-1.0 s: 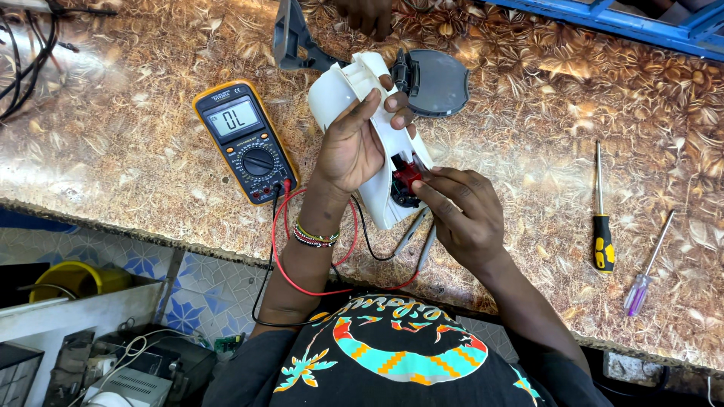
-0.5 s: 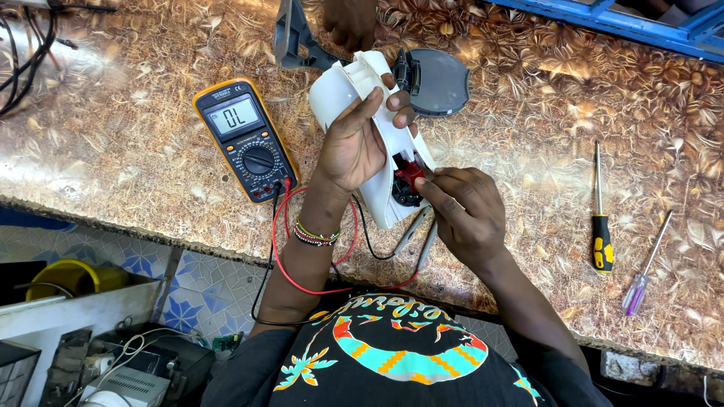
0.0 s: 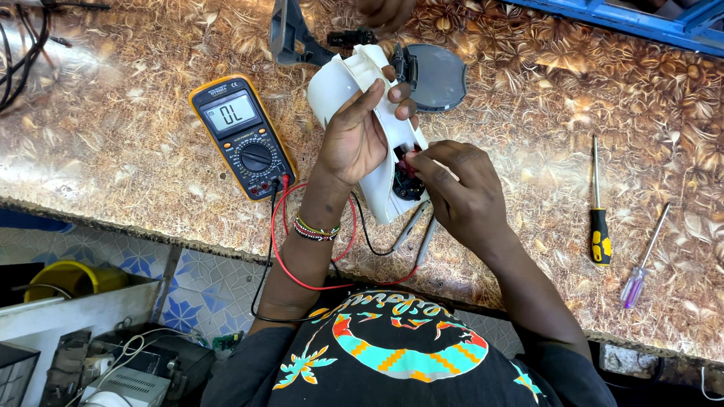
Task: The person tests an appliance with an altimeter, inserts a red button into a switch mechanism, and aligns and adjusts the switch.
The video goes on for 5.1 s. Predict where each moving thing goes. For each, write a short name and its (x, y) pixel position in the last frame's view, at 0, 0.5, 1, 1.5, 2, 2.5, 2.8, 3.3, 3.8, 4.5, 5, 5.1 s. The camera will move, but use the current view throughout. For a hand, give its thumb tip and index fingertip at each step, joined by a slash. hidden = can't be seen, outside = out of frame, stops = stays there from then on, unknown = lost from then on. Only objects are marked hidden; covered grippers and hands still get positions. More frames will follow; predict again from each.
white plastic kettle body: (366, 130) (366, 132) (365, 131) (366, 131) (364, 148) (369, 156) (368, 158) (349, 147) (343, 147) (371, 127) stops
red translucent switch button: (407, 165) (412, 173) (413, 174) (418, 174) (428, 202) (412, 234) (393, 239) (360, 213) (358, 205) (418, 156) stops
left hand: (380, 84)/(391, 76) (380, 85)/(391, 76) (380, 85)/(392, 75) (383, 85)/(396, 69) (404, 164)/(398, 115) (399, 207)/(401, 158) (378, 205)/(382, 159) (329, 170)/(323, 131) (324, 160)/(319, 120) (400, 105)/(395, 67) (403, 107)/(396, 68) (404, 111)/(395, 71)
right hand: (423, 172)/(411, 159) (408, 193)/(430, 176) (406, 177)/(408, 161) (405, 172)/(404, 159) (413, 209)/(426, 192) (412, 242)/(422, 233) (400, 248)/(404, 238) (365, 238)/(367, 217) (366, 226)/(368, 199) (421, 177)/(426, 171) (411, 188)/(412, 160) (411, 186)/(412, 160)

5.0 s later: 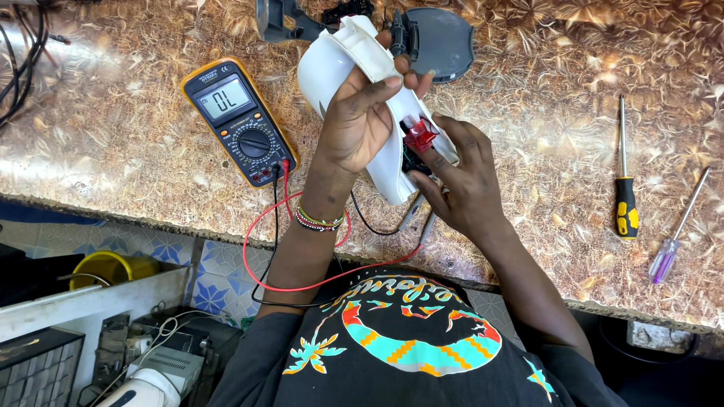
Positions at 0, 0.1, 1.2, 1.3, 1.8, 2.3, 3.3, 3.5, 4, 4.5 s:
white plastic kettle body: (369, 107) (368, 107) (371, 105) (371, 104) (371, 104) (372, 103) (366, 104) (359, 107) (346, 110) (351, 115)
red translucent switch button: (420, 135) (418, 137) (424, 130) (425, 128) (427, 127) (428, 128) (423, 128) (418, 132) (394, 162) (392, 185)
left hand: (396, 84)/(388, 40) (398, 87)/(387, 43) (408, 84)/(394, 37) (409, 82)/(395, 36) (410, 79)/(398, 35) (411, 79)/(399, 34) (405, 84)/(392, 37) (397, 88)/(387, 40) (364, 113)/(356, 65) (365, 145)/(362, 92)
right hand: (410, 171)/(410, 141) (410, 169)/(411, 140) (424, 161)/(420, 139) (427, 160)/(421, 138) (426, 165)/(420, 149) (415, 169)/(421, 143) (422, 158)/(424, 140) (417, 163)/(422, 145) (394, 179)/(395, 153) (395, 204)/(399, 199)

